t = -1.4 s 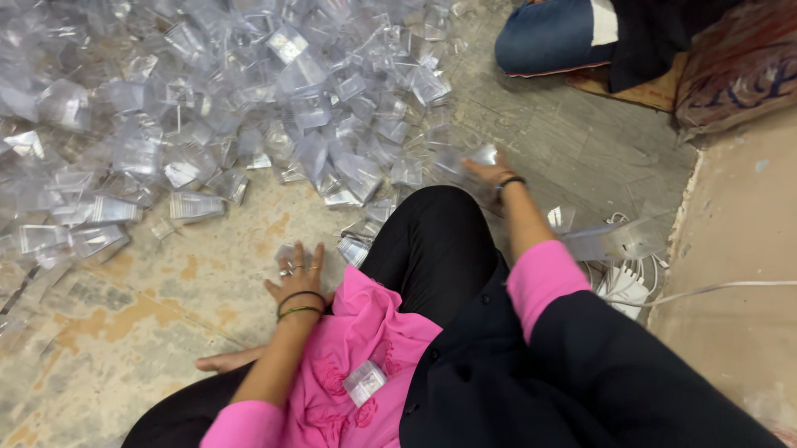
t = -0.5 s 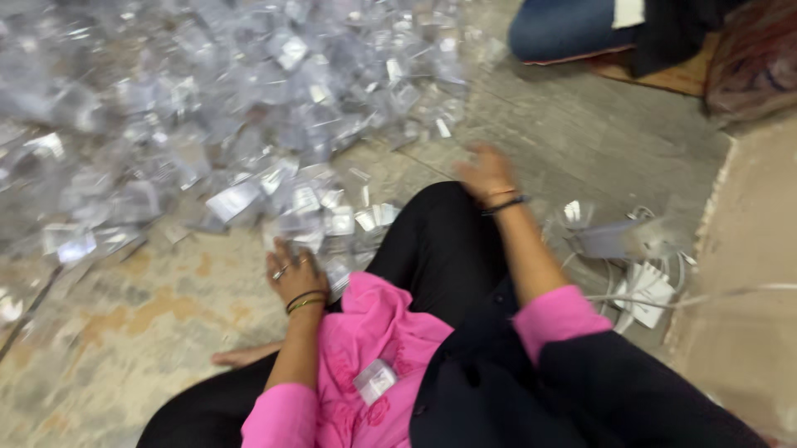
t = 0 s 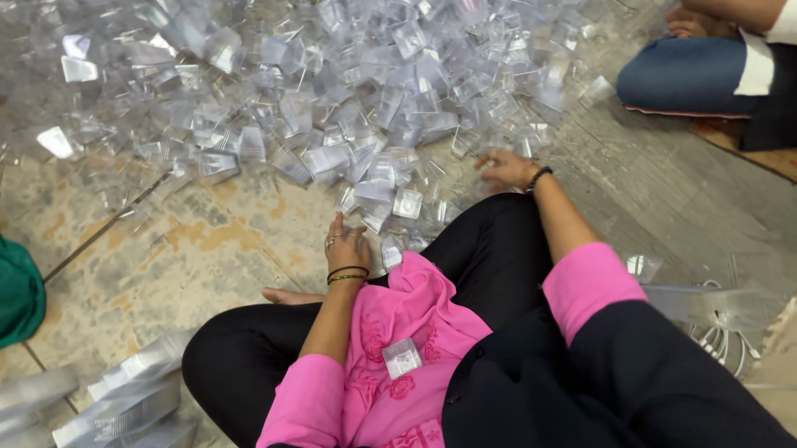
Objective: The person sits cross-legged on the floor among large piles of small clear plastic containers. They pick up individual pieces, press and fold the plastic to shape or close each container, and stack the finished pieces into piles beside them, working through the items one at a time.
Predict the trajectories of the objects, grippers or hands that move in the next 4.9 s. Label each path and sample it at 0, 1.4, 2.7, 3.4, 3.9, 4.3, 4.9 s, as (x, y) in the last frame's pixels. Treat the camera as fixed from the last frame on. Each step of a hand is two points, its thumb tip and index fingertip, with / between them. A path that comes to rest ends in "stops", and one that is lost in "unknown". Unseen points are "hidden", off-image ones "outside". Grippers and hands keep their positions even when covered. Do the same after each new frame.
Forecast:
stack of clear plastic cups: hidden (326, 280) (345, 339) (290, 284) (293, 251) (299, 250) (308, 247)
short stack of clear square cups: hidden (344, 238) (371, 282) (345, 263) stops
left hand: (371, 239)/(367, 218) (308, 262)/(315, 253) (347, 314)/(353, 300) (276, 253)/(277, 251) (301, 234)/(293, 227) (317, 241)/(303, 229) (290, 229)/(296, 225)
right hand: (474, 175)/(470, 166) (338, 229)/(333, 224) (396, 305)/(384, 292) (336, 280)/(328, 273) (323, 185)/(325, 179) (323, 209)/(324, 198) (353, 228)/(357, 213)

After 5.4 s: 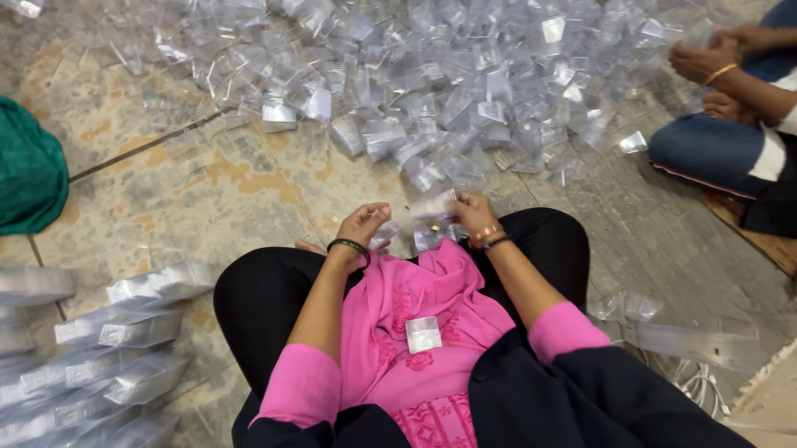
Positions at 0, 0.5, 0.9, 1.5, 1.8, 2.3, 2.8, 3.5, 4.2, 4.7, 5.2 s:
stack of clear plastic cups: (384, 231) (418, 258) (414, 267) (417, 281) (396, 290) (409, 307) (370, 305) (371, 324) (401, 310) (399, 322) (399, 321)
clear plastic cup: hidden hidden hidden hidden (443, 257) (440, 267) (433, 288) (445, 282) hidden hidden hidden
left hand: (387, 208)/(388, 204) (437, 281)/(414, 226) (438, 292)/(415, 236) (437, 290)/(418, 261) (416, 279)/(405, 258) (416, 282)/(418, 281) (360, 270)/(378, 268) (349, 296)/(387, 295) (377, 299)/(397, 285) (374, 296)/(405, 295) (415, 321)/(403, 286)
right hand: (441, 194)/(436, 194) (452, 237)/(446, 222) (444, 278)/(435, 262) (447, 289)/(434, 282) (467, 261)/(455, 257) (467, 271)/(459, 263) (446, 300)/(438, 296) (456, 264)/(450, 255) (419, 300)/(404, 289) (429, 338)/(416, 302) (435, 330)/(413, 309)

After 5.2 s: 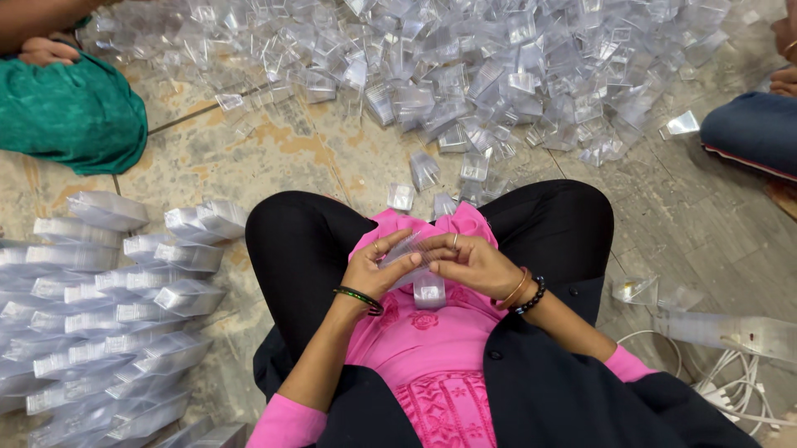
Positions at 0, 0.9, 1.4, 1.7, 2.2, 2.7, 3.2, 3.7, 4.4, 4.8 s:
stack of clear plastic cups: (402, 258) (359, 254) (372, 243) (382, 232) (358, 228) (390, 247) (389, 254) (411, 227) (342, 228) (377, 207)
left hand: (416, 258)/(411, 231) (348, 232)/(360, 227) (376, 243)/(371, 221) (395, 241)/(389, 213) (377, 227)/(375, 213) (393, 225)/(400, 224) (384, 221)/(402, 233) (408, 248)/(396, 219) (343, 222)/(339, 203) (375, 197)/(374, 180)
right hand: (433, 267)/(416, 248) (425, 186)/(420, 172) (404, 216)/(395, 206) (405, 241)/(396, 225) (430, 228)/(421, 219) (423, 231)/(415, 206) (418, 237)/(412, 218) (435, 243)/(421, 218) (405, 210)/(393, 193) (459, 174)/(470, 167)

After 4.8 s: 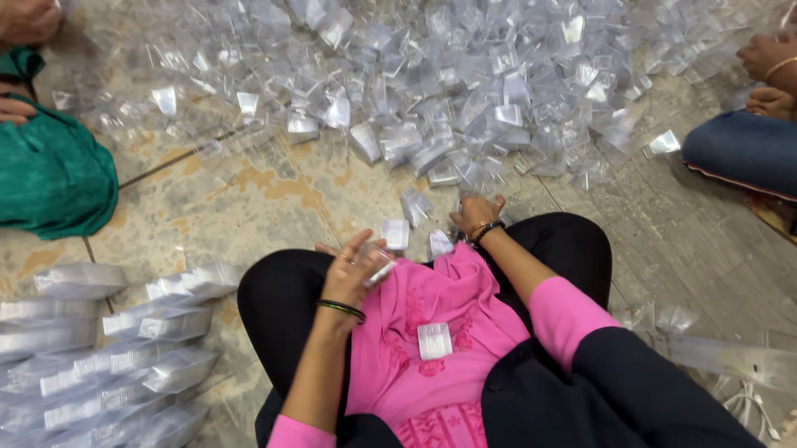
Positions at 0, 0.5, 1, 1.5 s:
stack of clear plastic cups: (376, 264) (398, 279) (369, 292) (352, 299)
clear plastic cup: (471, 205) (454, 231) (428, 231) hidden
left hand: (374, 256)/(370, 233) (404, 272)/(401, 250) (363, 275)/(366, 259) (348, 285)/(351, 270)
right hand: (453, 212)/(464, 203) (465, 242)/(459, 230) (428, 247)/(421, 230) (473, 197)/(475, 183)

